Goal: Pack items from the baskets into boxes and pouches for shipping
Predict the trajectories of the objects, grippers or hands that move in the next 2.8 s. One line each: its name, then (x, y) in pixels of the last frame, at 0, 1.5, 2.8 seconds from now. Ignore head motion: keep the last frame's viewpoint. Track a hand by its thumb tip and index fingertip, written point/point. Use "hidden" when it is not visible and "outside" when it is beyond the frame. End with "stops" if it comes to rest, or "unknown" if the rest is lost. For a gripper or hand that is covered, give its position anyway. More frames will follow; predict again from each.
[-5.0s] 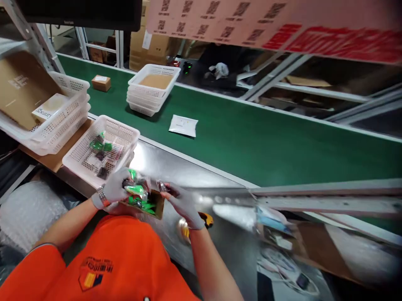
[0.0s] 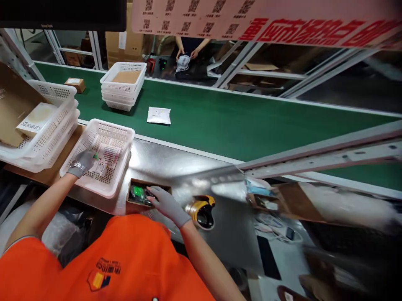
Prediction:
flat red printed packet: (109, 155) (119, 140) hidden
left hand: (94, 159)/(94, 159) (106, 143)/(108, 146) (146, 193)/(149, 192)
right hand: (149, 196)/(144, 188) (160, 196)/(156, 193) (158, 193)/(160, 188)

